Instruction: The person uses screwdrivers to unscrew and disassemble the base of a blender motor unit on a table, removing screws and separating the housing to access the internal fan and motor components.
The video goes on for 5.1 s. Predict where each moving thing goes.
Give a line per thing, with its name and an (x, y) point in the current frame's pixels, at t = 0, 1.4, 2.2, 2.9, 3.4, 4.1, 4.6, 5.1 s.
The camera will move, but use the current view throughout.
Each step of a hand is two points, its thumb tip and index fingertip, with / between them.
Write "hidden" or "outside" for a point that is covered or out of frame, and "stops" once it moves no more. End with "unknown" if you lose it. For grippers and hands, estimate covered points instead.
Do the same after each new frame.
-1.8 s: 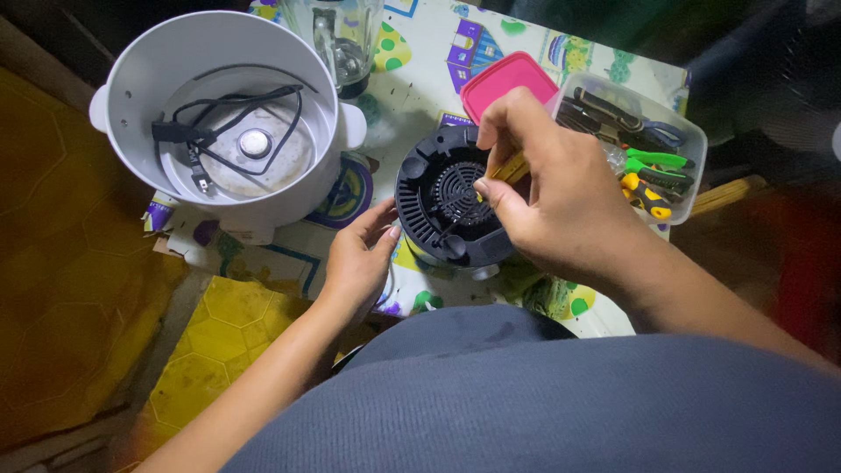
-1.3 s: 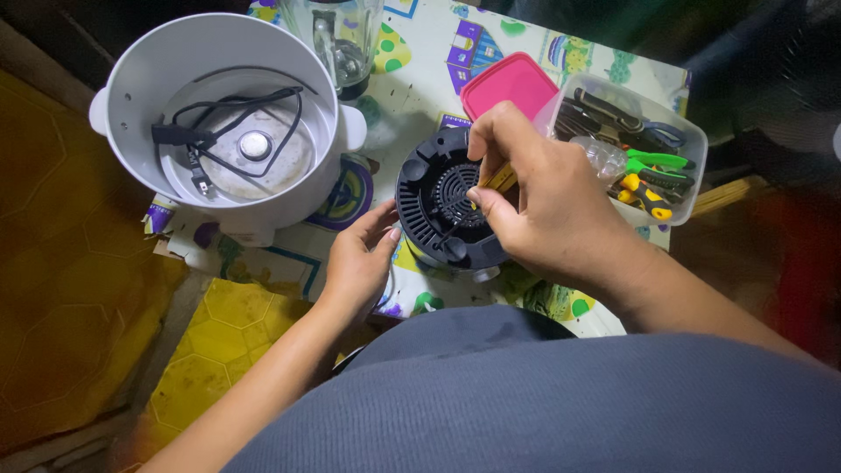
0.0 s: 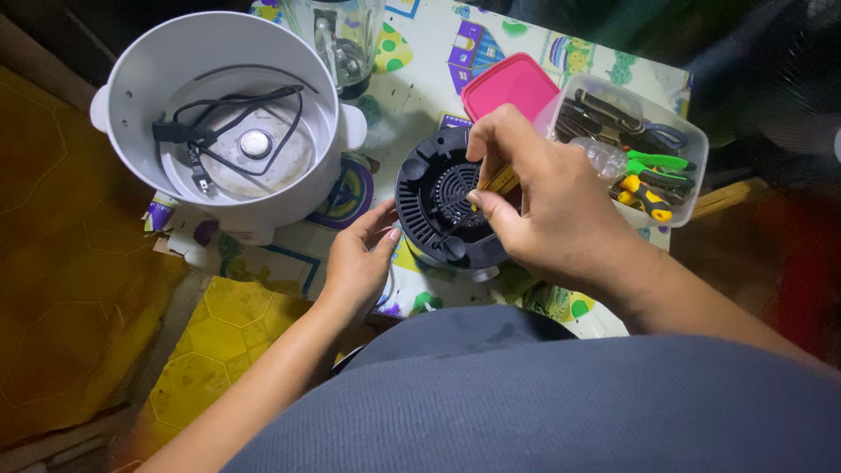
yellow-handled screwdriver: (489, 193) (462, 226) (495, 229) (490, 211) (491, 221) (476, 223) (486, 222) (451, 237)
left hand: (397, 233)/(398, 199) (403, 235)/(397, 199) (415, 249)/(398, 199) stops
right hand: (472, 198)/(481, 154) (474, 227)/(470, 213) (486, 243)/(489, 225) (482, 223)/(485, 206) (480, 230)/(487, 221) (470, 231)/(472, 215) (473, 234)/(478, 219) (467, 236)/(466, 218)

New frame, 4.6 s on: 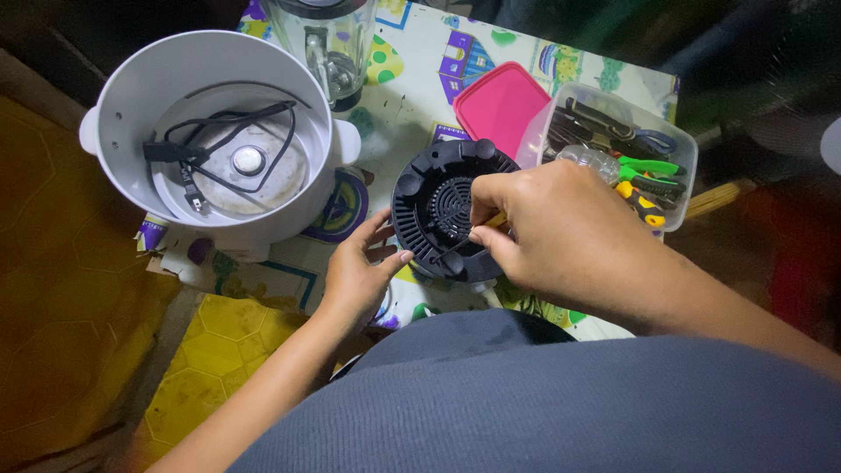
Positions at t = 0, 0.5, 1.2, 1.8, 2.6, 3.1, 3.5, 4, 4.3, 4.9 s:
yellow-handled screwdriver: (488, 225) (452, 241) (455, 243) (461, 220) (461, 206) (462, 206) (465, 204) (467, 202) (476, 202) (484, 209)
black blender motor base: (453, 210) (446, 212) (455, 218) (446, 232) (483, 231) stops
left hand: (411, 259)/(392, 208) (410, 255)/(391, 205) (417, 251)/(396, 198) (446, 247)/(450, 239) (442, 241)/(445, 233) (442, 231)/(444, 226) (439, 236)/(442, 229) (440, 233)/(439, 226) (444, 239)/(441, 231) (448, 236)/(446, 229)
right hand: (475, 237)/(479, 222) (469, 239)/(467, 221) (490, 250)/(479, 236) (447, 254)/(436, 193) (504, 202)/(491, 192) (497, 201)/(473, 194) (487, 201)/(493, 185) (490, 202)/(518, 171) (501, 197)/(507, 178) (517, 226)/(490, 203)

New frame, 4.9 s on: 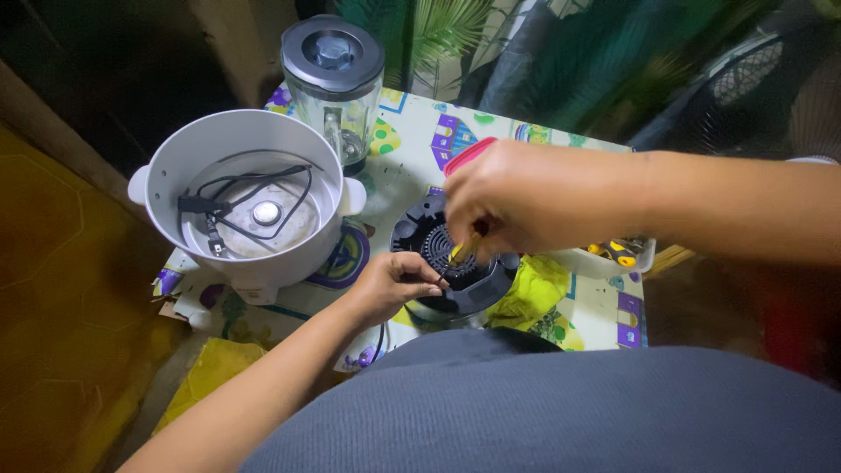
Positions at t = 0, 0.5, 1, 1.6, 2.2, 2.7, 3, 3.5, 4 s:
yellow-handled screwdriver: (459, 252) (468, 248) (460, 246) (462, 246) (460, 246) (437, 222) (335, 179) (360, 201) (410, 201)
black blender motor base: (455, 258) (455, 258) (455, 258) (455, 258) (455, 258) (455, 258) (453, 255) (441, 238) (431, 237)
left hand: (436, 289)/(434, 283) (438, 295)/(440, 287) (436, 290)/(436, 283) (436, 287)/(436, 280) (433, 286)/(432, 279) (428, 267)/(433, 262) (378, 224)/(385, 232) (395, 269)/(391, 280) (409, 285)/(412, 278)
right hand: (485, 266)/(464, 247) (512, 246)/(480, 237) (480, 246)/(487, 226) (479, 241)/(483, 222) (472, 234)/(472, 223) (493, 232)/(464, 184) (504, 278)/(532, 271) (486, 234)/(479, 184) (468, 175)/(457, 174)

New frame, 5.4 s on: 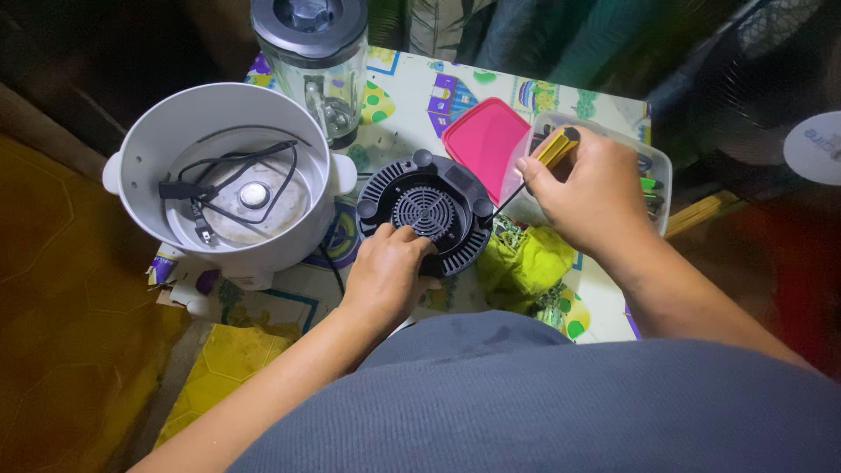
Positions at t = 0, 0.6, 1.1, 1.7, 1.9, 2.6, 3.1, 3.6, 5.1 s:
yellow-handled screwdriver: (535, 167) (536, 163) (511, 166) (510, 160) (497, 165) (505, 162) (497, 163) (499, 168) (494, 162)
black blender motor base: (424, 215) (423, 216) (422, 216) (416, 216) (416, 216) (411, 213) (409, 212) (405, 216) (405, 220)
left hand: (433, 289)/(431, 254) (432, 290)/(431, 255) (431, 290)/(430, 254) (482, 226)/(483, 208) (482, 226)/(481, 217) (478, 222)/(474, 215) (473, 222)/(469, 215) (470, 221)/(469, 213) (471, 218)/(477, 209)
right hand: (524, 164)/(544, 160) (528, 158)/(541, 155) (505, 178)/(503, 162) (495, 161)/(503, 133) (510, 162)/(493, 133) (498, 159)/(499, 126) (490, 154)/(496, 130) (486, 152)/(491, 125) (484, 158)/(473, 113)

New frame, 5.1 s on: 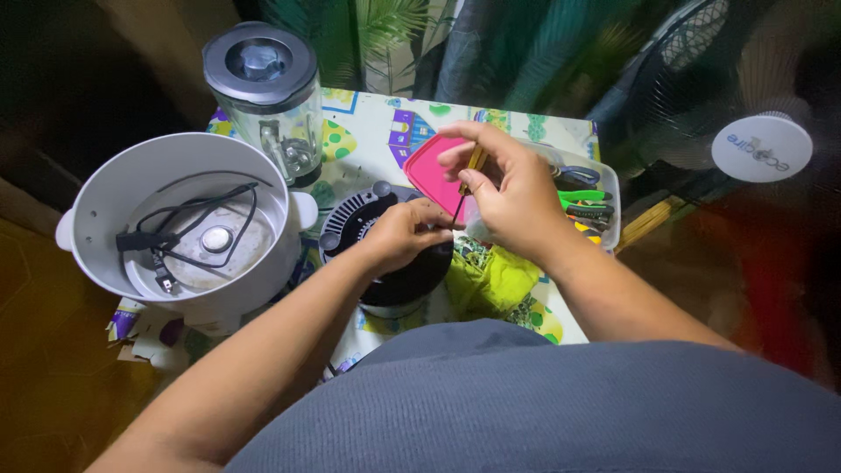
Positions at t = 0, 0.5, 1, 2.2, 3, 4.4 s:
yellow-handled screwdriver: (468, 180) (470, 174) (457, 177) (439, 182) (440, 179) (455, 194)
left hand: (452, 240)/(457, 230) (450, 236)/(449, 227) (443, 234)/(452, 229) (441, 242)/(440, 237) (442, 241)/(443, 235) (423, 219)/(430, 210)
right hand: (458, 177)/(442, 134) (459, 168)/(471, 124) (460, 174)/(448, 135) (437, 186)/(432, 156) (441, 173)/(432, 145) (446, 199)/(453, 167)

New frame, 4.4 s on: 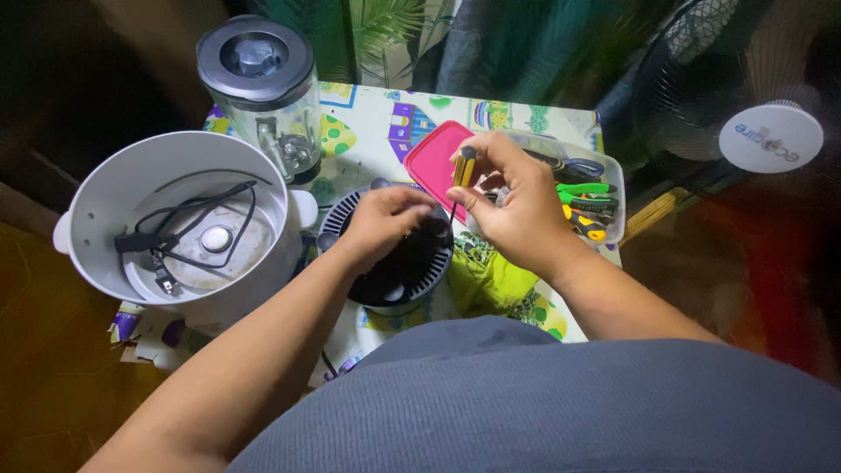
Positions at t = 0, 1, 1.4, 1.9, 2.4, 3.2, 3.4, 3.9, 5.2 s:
yellow-handled screwdriver: (460, 187) (490, 166) (484, 169) (482, 147) (435, 133) (403, 133) (404, 142) (427, 144) (404, 150)
black blender motor base: (388, 247) (388, 247) (388, 247) (388, 247) (390, 249) (398, 258) (400, 260) (410, 271) (410, 267)
left hand: (426, 212)/(433, 204) (379, 234)/(383, 219) (372, 230)/(365, 202) (316, 229)/(289, 205) (344, 198)/(343, 193) (354, 209)/(355, 209) (356, 211)/(358, 208) (332, 203)/(379, 218) (314, 209)/(376, 219)
right hand: (450, 191)/(458, 158) (481, 156)/(497, 135) (474, 162)/(490, 132) (476, 133)/(493, 116) (439, 126)/(455, 104) (402, 126)/(413, 102) (398, 141)/(406, 117) (419, 136)/(434, 113) (392, 154)/(403, 129)

